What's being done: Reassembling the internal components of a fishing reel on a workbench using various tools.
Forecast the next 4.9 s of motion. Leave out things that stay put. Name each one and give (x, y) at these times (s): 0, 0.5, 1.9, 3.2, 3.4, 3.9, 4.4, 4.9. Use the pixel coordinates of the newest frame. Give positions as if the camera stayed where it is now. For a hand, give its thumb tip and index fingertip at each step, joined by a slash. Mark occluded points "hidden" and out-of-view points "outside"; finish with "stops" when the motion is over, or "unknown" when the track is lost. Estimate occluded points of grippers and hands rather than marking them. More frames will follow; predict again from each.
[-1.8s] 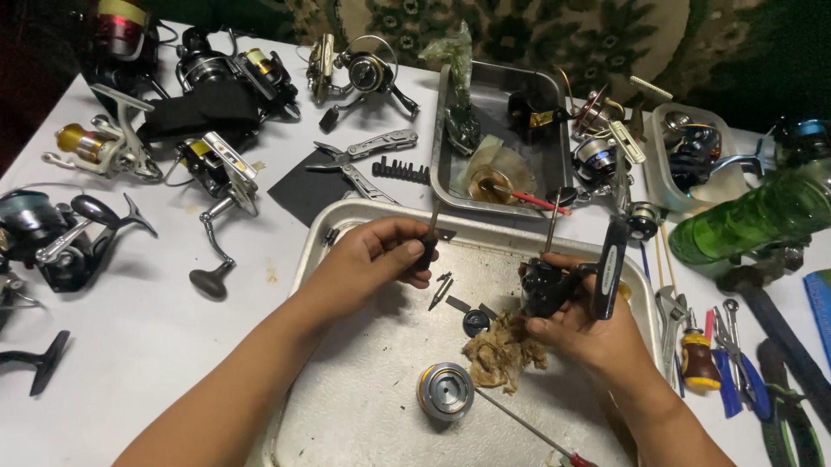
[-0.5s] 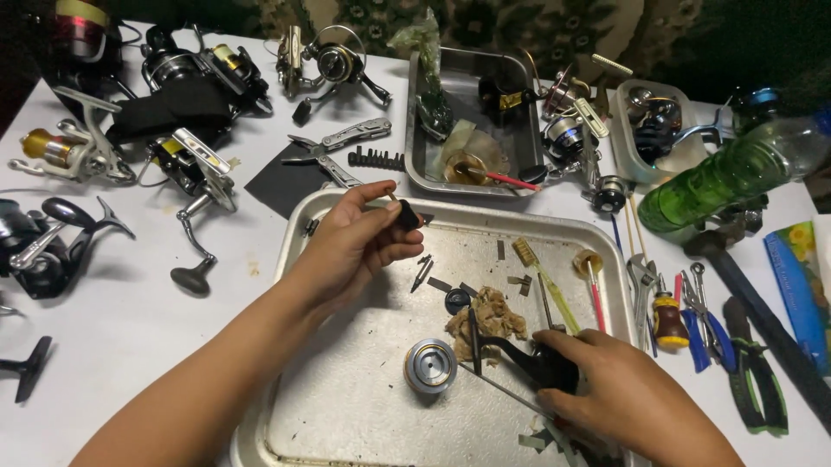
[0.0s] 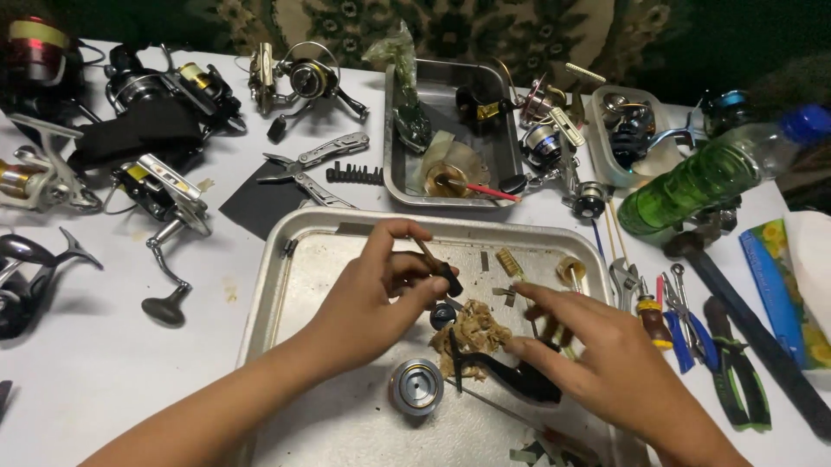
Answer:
small black reel part with metal shaft: (445, 275) (454, 292) (444, 225) (399, 159) (400, 163) (399, 160) (392, 154) (419, 104)
red-handled brush with dark bristles: (480, 189) (480, 189) (480, 189) (466, 178) (467, 178) (481, 174) (479, 178) (503, 142)
left hand: (445, 287)/(429, 246) (449, 309)/(453, 280) (448, 236)/(464, 222) (399, 166)/(408, 159) (401, 163)/(409, 160) (399, 174)/(401, 151) (390, 168)/(392, 149) (417, 118)/(426, 103)
right hand: (511, 351)/(509, 287) (464, 307)/(461, 285) (453, 262)/(465, 209) (452, 188)/(453, 179) (454, 185)/(455, 179) (467, 179)/(465, 171) (466, 181)/(462, 171) (485, 147)/(481, 140)

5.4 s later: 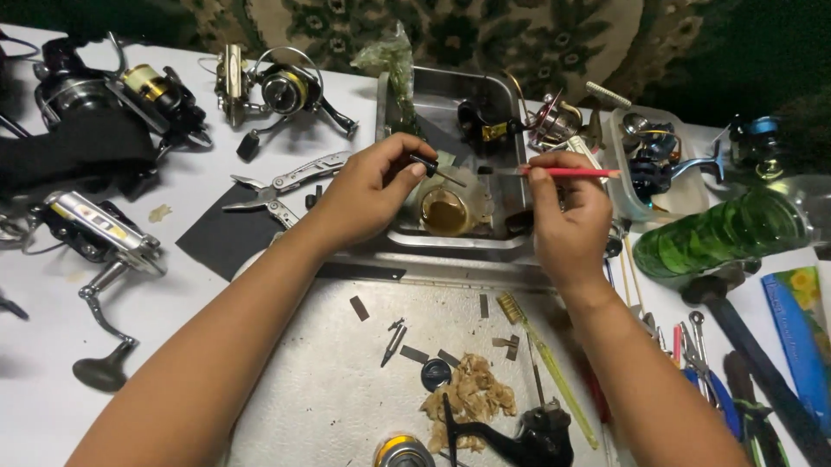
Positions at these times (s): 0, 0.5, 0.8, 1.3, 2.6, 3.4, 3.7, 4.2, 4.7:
small black reel part with metal shaft: (427, 166) (441, 185) (441, 183) (442, 182) (441, 186) (431, 181) (426, 177) (431, 181) (432, 182)
red-handled brush with dark bristles: (556, 171) (527, 196) (525, 199) (514, 203) (513, 217) (507, 240) (506, 244) stops
left hand: (417, 174)/(432, 159) (427, 184)/(442, 169) (428, 183)/(442, 168) (431, 181)/(438, 173) (433, 167)/(419, 192) (418, 151)/(407, 201) (408, 149)/(404, 201) (414, 152)/(406, 206) (414, 153)/(406, 205)
right hand: (538, 170)/(532, 165) (503, 192)/(497, 188) (495, 196)/(492, 193) (489, 202)/(488, 198) (486, 212)/(486, 207) (480, 231)/(479, 229) (477, 229)/(474, 229) stops

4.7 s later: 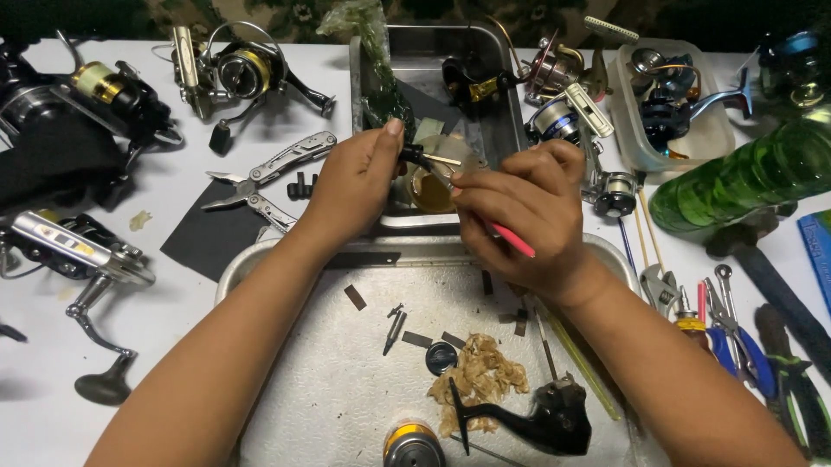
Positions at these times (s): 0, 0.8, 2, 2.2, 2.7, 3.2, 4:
small black reel part with metal shaft: (414, 154) (411, 146) (420, 162) (422, 164) (421, 163) (418, 163) (398, 130)
red-handled brush with dark bristles: (487, 218) (552, 164) (503, 200) (509, 187) (505, 183) (515, 171) (480, 186)
left hand: (389, 124)/(390, 182) (388, 135)/(410, 146) (405, 175)/(413, 152) (403, 175)/(412, 151) (402, 172)/(412, 149) (401, 173)/(410, 151) (386, 141)/(375, 127)
right hand: (459, 201)/(454, 204) (526, 158)/(519, 151) (473, 195)/(472, 187) (481, 183)/(478, 178) (483, 179)/(481, 173) (488, 169)/(489, 162) (458, 198)/(459, 183)

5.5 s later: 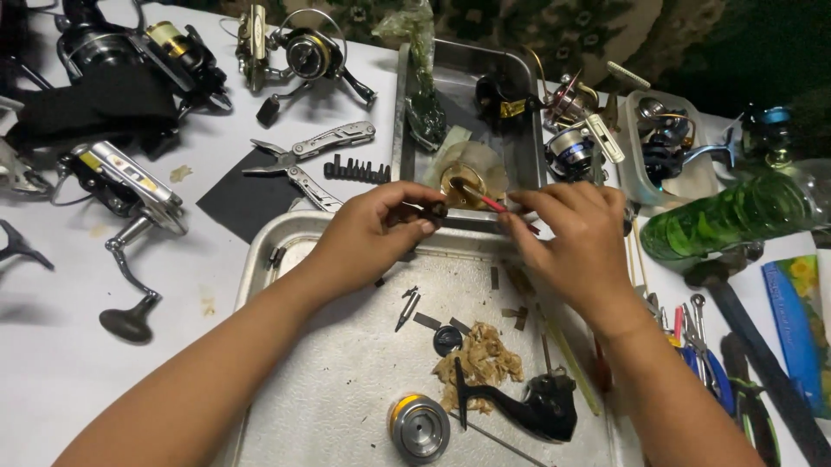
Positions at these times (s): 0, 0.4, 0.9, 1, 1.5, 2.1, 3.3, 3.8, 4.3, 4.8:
small black reel part with metal shaft: (436, 211) (448, 234) (450, 240) (452, 240) (451, 248) (458, 262) (437, 222) (427, 218) (411, 208) (427, 219)
left hand: (428, 233)/(438, 199) (437, 244)/(447, 218) (439, 249)/(449, 231) (441, 249)/(451, 231) (444, 256)/(460, 243) (447, 265)/(465, 257) (429, 240)/(441, 213) (423, 235)/(428, 207) (406, 225)/(406, 196) (423, 236)/(428, 209)
right hand: (507, 218)/(511, 201) (461, 247)/(462, 228) (464, 251)/(464, 238) (461, 252)/(463, 240) (459, 258)/(466, 250) (475, 275)/(475, 261) (506, 337)/(513, 351) (778, 379)/(768, 348) (671, 404)/(688, 386) (704, 443)/(710, 401)

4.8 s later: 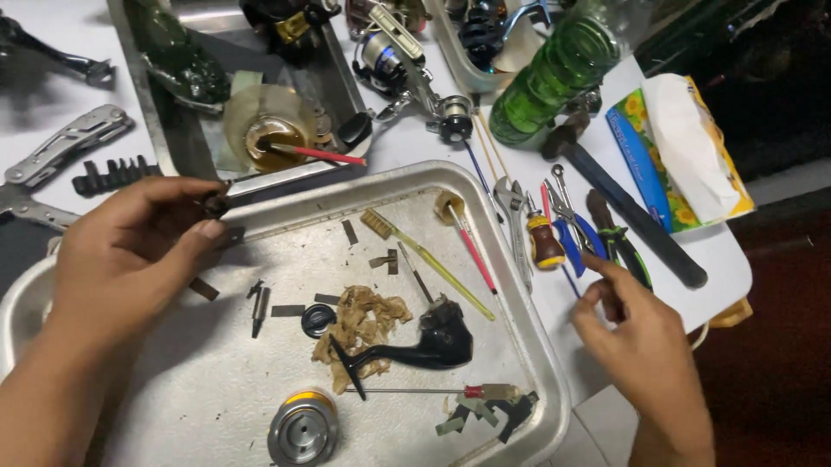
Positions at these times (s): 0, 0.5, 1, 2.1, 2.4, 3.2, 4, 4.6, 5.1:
small black reel part with metal shaft: (217, 204) (230, 205) (247, 230) (250, 242) (250, 244) (255, 236) (242, 231) (243, 231) (229, 214)
thin blue stick tool: (570, 280) (393, 260) (256, 224) (276, 242) (273, 242) (299, 229) (272, 227) (270, 231) (298, 206)
left hand: (220, 226)/(214, 192) (230, 230)/(232, 180) (249, 244)/(253, 212) (251, 251)/(254, 225) (250, 253)/(248, 231) (252, 247)/(245, 227) (271, 250)/(234, 231) (270, 246)/(232, 234) (259, 231)/(224, 215)
right hand: (581, 308)/(580, 266) (413, 271)/(417, 268) (281, 226)/(263, 210) (281, 247)/(284, 240) (281, 241)/(283, 243) (295, 233)/(294, 241) (281, 230)/(278, 223) (278, 236)/(274, 231) (310, 210)/(311, 201)

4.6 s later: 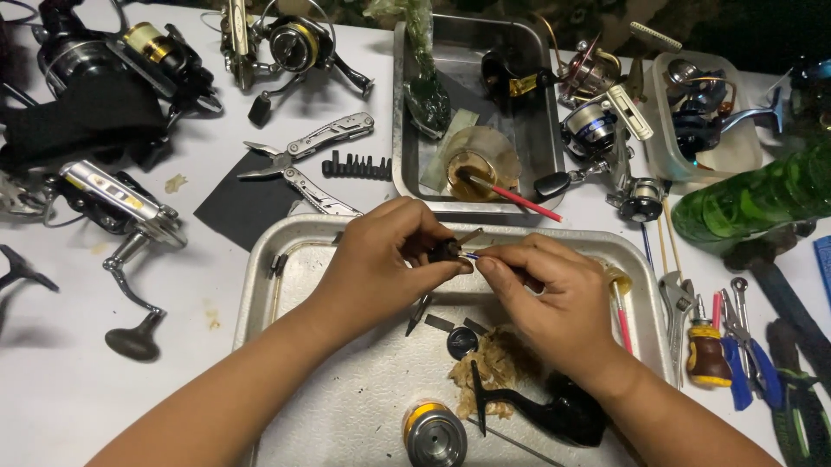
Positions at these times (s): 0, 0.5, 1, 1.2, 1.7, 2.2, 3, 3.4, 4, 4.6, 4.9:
small black reel part with metal shaft: (448, 248) (442, 230) (431, 206) (427, 203) (417, 233) (350, 178) (462, 283) (503, 344) (530, 286) (485, 217) (482, 198)
thin blue stick tool: (475, 257) (501, 242) (513, 235) (501, 238) (476, 257) (481, 250) (743, 229) (720, 267) (722, 263) (675, 257) (601, 229)
crumpled brown-stained tissue: (492, 367) (492, 367) (492, 367) (492, 367) (492, 367) (492, 367) (492, 367) (506, 374) (540, 320) (492, 277) (485, 266)
left hand: (463, 268)/(441, 248) (459, 252)/(438, 230) (440, 231)/(433, 197) (436, 225)/(437, 197) (454, 269)/(434, 242) (406, 212)/(377, 202) (466, 318)/(468, 305) (489, 369)/(492, 348) (514, 315)/(515, 301) (496, 241)/(487, 231) (480, 225)/(487, 206)
right hand: (483, 264)/(477, 258) (512, 249)/(512, 241) (519, 238)/(518, 228) (509, 242)/(509, 231) (491, 255)/(485, 247) (491, 251)/(491, 245) (744, 231)/(761, 223) (728, 272)/(739, 259) (726, 269)/(740, 257) (678, 261)/(676, 252) (619, 235)/(612, 223)

